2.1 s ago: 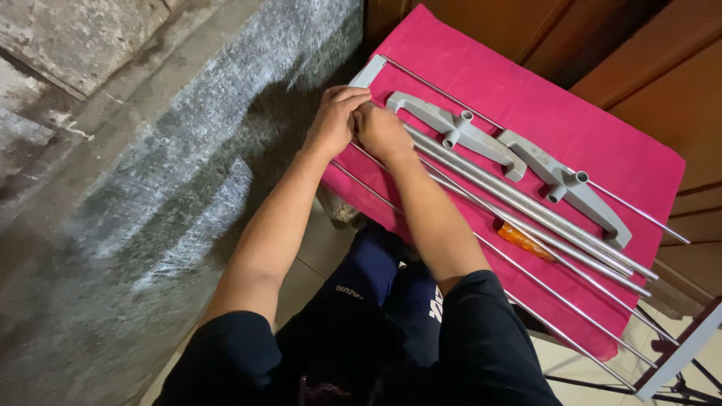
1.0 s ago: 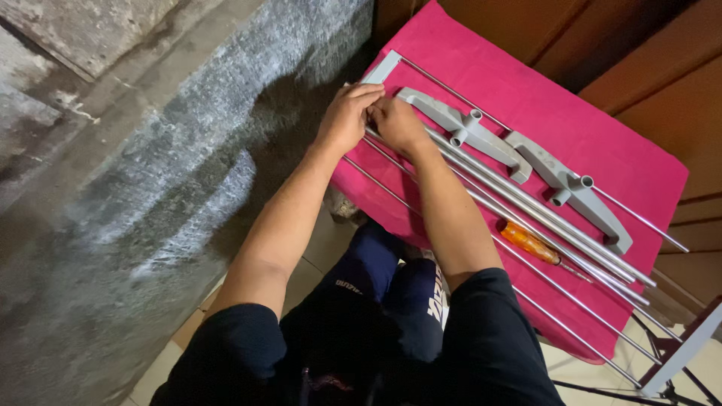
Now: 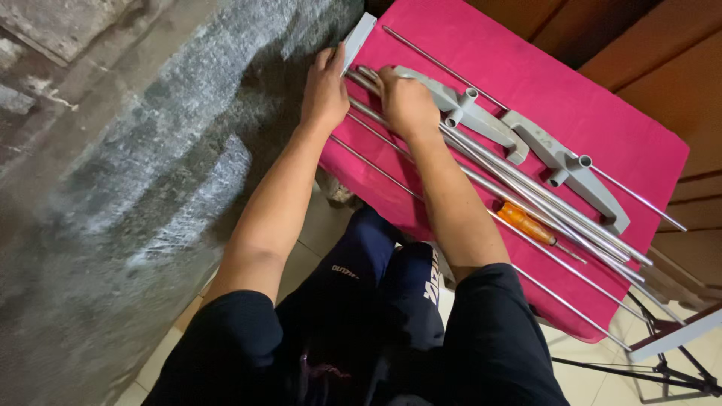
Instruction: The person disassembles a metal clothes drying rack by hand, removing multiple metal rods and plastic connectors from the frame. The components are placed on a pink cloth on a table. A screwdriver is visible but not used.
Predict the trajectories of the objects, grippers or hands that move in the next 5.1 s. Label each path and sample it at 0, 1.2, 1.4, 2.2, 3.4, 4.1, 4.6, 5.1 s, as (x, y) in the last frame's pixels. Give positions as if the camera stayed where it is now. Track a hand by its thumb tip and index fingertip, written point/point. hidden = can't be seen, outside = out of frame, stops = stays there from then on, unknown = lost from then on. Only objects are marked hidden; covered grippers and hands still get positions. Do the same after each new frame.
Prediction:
long grey plastic end bracket: (342, 63) (345, 62) (344, 60) (346, 60) (355, 53) (354, 46) stops
long grey plastic end bracket: (679, 336) (679, 336) (679, 336) (679, 336) (679, 336) (638, 341) (627, 332) (611, 342)
thin metal rod: (530, 201) (526, 179) (528, 179) (517, 167) (447, 122) stops
left hand: (338, 84)/(337, 45) (345, 87)/(355, 49) (346, 84)/(357, 47) (350, 82)/(359, 62) (348, 70)/(367, 54) (344, 65)/(362, 49) (348, 64)/(367, 46) (341, 62)/(359, 46)
right hand: (379, 85)/(381, 83) (355, 86)/(359, 82) (353, 84)/(356, 81) (358, 86)/(361, 81) (602, 266)/(638, 261) (601, 322)/(620, 321) stops

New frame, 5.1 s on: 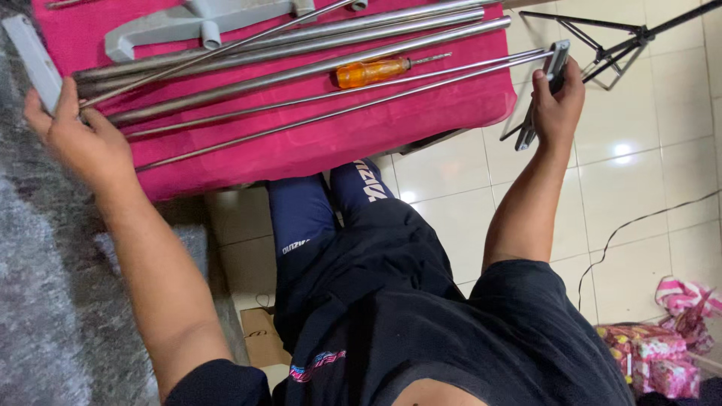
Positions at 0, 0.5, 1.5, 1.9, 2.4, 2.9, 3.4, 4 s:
long grey plastic end bracket: (59, 101) (53, 100) (38, 112) stops
long grey plastic end bracket: (544, 92) (553, 88) (552, 81) (553, 83) (564, 60) (563, 59) (558, 64) (562, 89)
thin metal rod: (333, 94) (333, 94) (335, 81) (345, 75) (336, 76) (325, 81) (331, 80) (318, 81)
thin metal rod: (344, 111) (344, 111) (339, 101) (346, 98) (338, 100) (333, 100) (336, 101) (326, 104)
left hand: (84, 120)/(70, 89) (88, 125)/(79, 95) (552, 70)/(574, 38) (561, 51)/(568, 38) (558, 46)/(566, 31) (556, 40)/(556, 33) (552, 44)/(557, 36) (536, 48)/(549, 35)
right hand: (536, 74)/(550, 58) (543, 70)/(558, 55) (543, 64)/(561, 47) (547, 62)/(571, 56) (551, 60)/(582, 40) (550, 60)/(576, 43) (548, 62)/(568, 48) (561, 77)/(587, 69)

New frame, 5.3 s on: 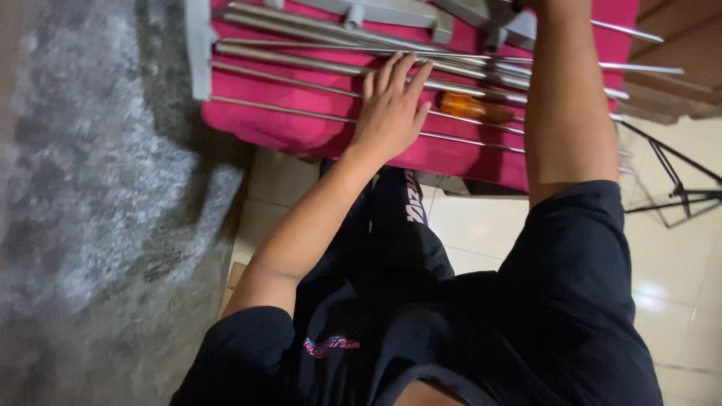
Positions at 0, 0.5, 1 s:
left hand: (431, 105)/(430, 62) (401, 103)/(395, 68) (351, 74)/(345, 50)

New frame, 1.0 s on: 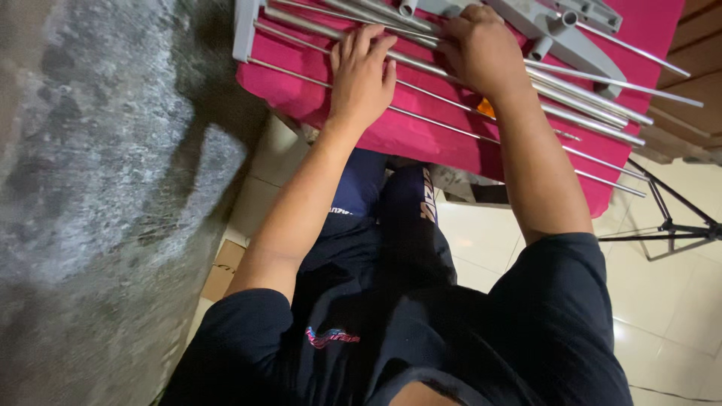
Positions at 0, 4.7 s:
thin metal rod: (491, 54) (513, 5)
left hand: (394, 64)/(392, 39) (502, 0)/outside
right hand: (443, 46)/(447, 35) (565, 82)/(576, 35)

